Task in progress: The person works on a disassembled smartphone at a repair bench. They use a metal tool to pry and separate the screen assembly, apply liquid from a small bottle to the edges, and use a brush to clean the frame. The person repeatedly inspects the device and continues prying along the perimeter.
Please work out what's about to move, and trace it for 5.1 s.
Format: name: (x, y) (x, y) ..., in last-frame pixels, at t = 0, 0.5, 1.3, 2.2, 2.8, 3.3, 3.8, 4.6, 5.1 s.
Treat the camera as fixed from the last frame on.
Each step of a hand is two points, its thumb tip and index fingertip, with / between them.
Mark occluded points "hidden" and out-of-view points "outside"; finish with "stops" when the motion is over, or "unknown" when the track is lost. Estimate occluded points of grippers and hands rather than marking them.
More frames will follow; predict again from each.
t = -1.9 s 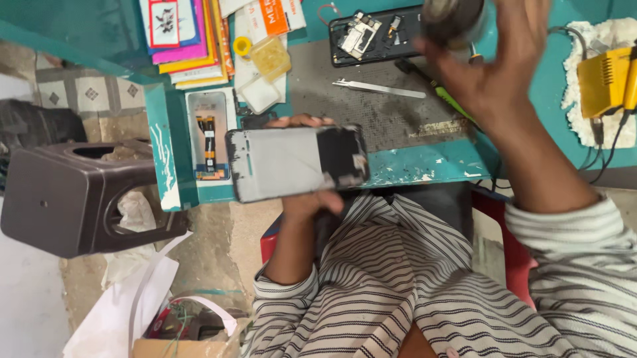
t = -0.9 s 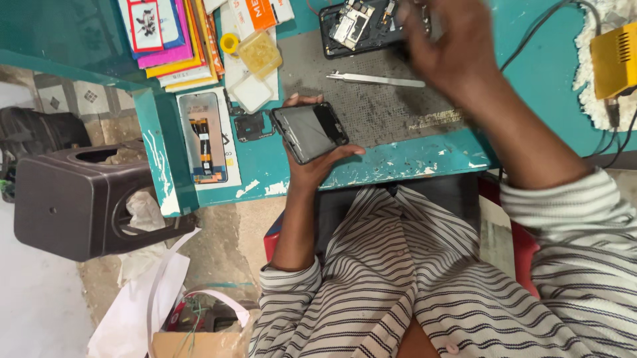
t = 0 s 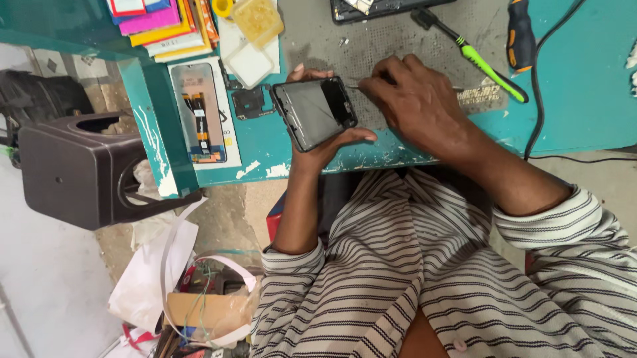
metal tweezers: (403, 87) (404, 79) (405, 80) (402, 80) (401, 74) (404, 82) (402, 80) (404, 84) (399, 82)
left hand: (375, 138)/(304, 68) (376, 137)/(306, 64) (376, 133)/(315, 68) (376, 134)/(316, 70) (378, 133)/(318, 69) (378, 134)/(322, 72) (377, 132)/(321, 70) (380, 132)/(319, 68) (378, 132)/(325, 73)

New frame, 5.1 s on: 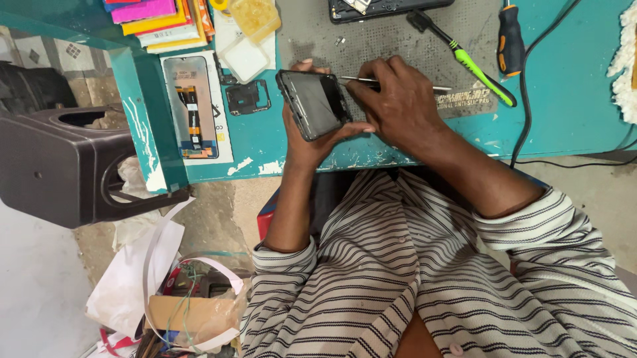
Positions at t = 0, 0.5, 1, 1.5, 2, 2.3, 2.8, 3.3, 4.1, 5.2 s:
smartphone frame: (315, 103) (315, 105) (313, 105) (313, 107) (314, 107) (314, 107) (315, 106) (313, 108) (315, 106) (326, 95)
metal tweezers: (395, 83) (392, 83) (391, 81) (390, 84) (391, 83) (391, 82) (393, 82) (390, 81) (397, 89) (381, 59)
right hand: (364, 100)/(352, 83) (360, 98)/(348, 79) (358, 93)/(346, 76) (360, 94)/(345, 75) (358, 92)/(348, 74) (358, 93)/(346, 74) (359, 94)/(348, 77) (357, 92)/(345, 74) (362, 105)/(352, 89) (384, 72)/(376, 60)

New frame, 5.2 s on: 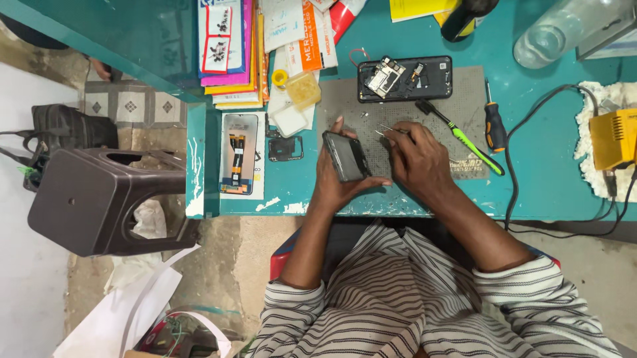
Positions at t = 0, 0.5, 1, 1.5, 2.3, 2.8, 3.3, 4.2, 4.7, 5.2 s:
metal tweezers: (393, 133) (392, 131) (413, 126) (439, 126) (406, 136) (415, 143) (424, 151) (409, 161) (409, 158) (407, 152)
left hand: (390, 188)/(351, 130) (390, 189)/(341, 115) (391, 188)/(342, 114) (392, 187)/(346, 114) (390, 186)/(348, 116) (389, 187)/(355, 132) (385, 194)/(351, 145) (386, 195)/(354, 146) stops
right hand: (395, 144)/(389, 134) (397, 142)/(388, 127) (410, 139)/(403, 123) (436, 137)/(431, 122) (401, 152)/(391, 132) (402, 154)/(395, 139) (394, 162)/(385, 144) (376, 173)/(371, 157) (374, 168)/(370, 154) (374, 162)/(368, 147)

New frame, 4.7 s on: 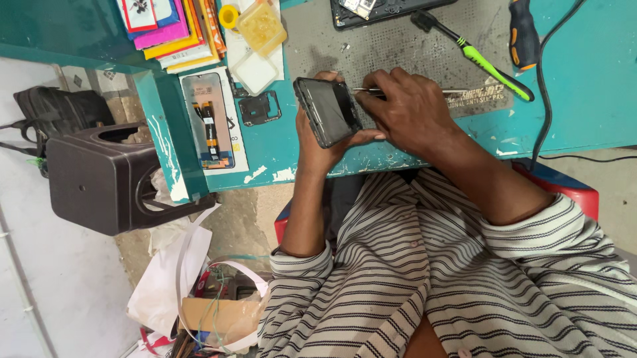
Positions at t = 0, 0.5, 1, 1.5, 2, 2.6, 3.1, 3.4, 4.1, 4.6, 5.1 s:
left hand: (385, 140)/(345, 92) (386, 140)/(344, 88) (384, 139)/(344, 89) (386, 139)/(341, 91) (385, 139)/(342, 84) (385, 139)/(341, 85) (385, 137)/(341, 85) (385, 138)/(341, 84) (385, 138)/(337, 82) (386, 139)/(340, 85) (385, 141)/(343, 88)
right hand: (368, 109)/(361, 93) (368, 102)/(358, 84) (365, 100)/(358, 86) (365, 123)/(365, 98) (366, 107)/(363, 95) (368, 105)/(360, 92) (371, 112)/(365, 101) (373, 112)/(365, 101) (366, 101)/(359, 90) stops

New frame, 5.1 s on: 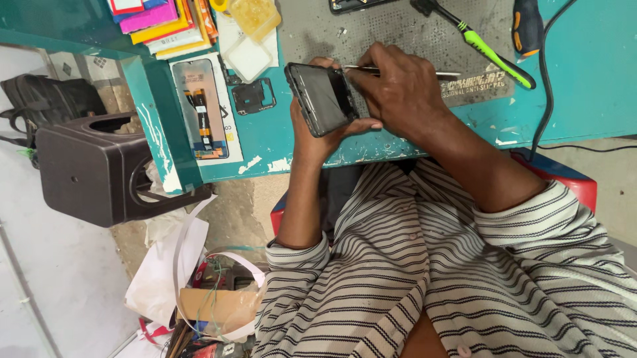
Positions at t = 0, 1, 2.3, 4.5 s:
smartphone frame: (321, 98) (320, 97) (325, 95) (287, 125)
left hand: (382, 130)/(339, 75) (382, 129)/(337, 71) (381, 126)/(341, 78) (352, 156)/(302, 84)
right hand: (363, 87)/(351, 73) (360, 87)/(353, 73) (366, 100)/(360, 86) outside

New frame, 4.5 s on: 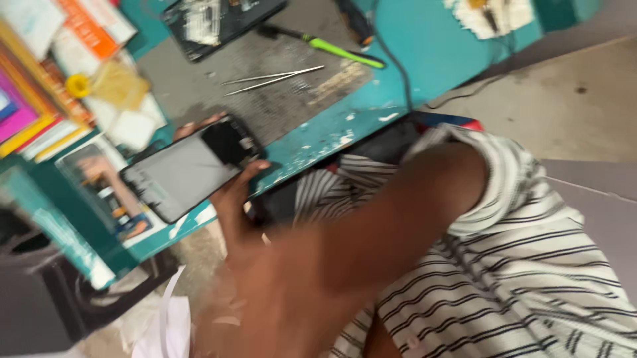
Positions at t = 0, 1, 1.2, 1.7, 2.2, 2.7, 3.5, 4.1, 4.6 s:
smartphone frame: (194, 167) (179, 231) (183, 231) (176, 232) (181, 224) (186, 225) (180, 221) (184, 227) (189, 239)
green and black toothbrush: (321, 45) (316, 40) (330, 53) (322, 120) (335, 109) (354, 108) (336, 107) (336, 130) (331, 120)
left hand: (268, 172)/(195, 125) (281, 257)/(178, 178) (283, 256)/(180, 177) (273, 260)/(179, 174) (278, 253)/(186, 172) (288, 246)/(190, 173) (271, 255)/(182, 169) (279, 259)/(187, 177) (290, 257)/(188, 185)
right hand: outside (329, 46)/(315, 29) (337, 62)/(332, 48) (326, 128)/(298, 128) (317, 114)/(307, 110) (346, 121)/(339, 117) (330, 117)/(321, 116) (326, 138)/(320, 142) (320, 132)/(314, 122)

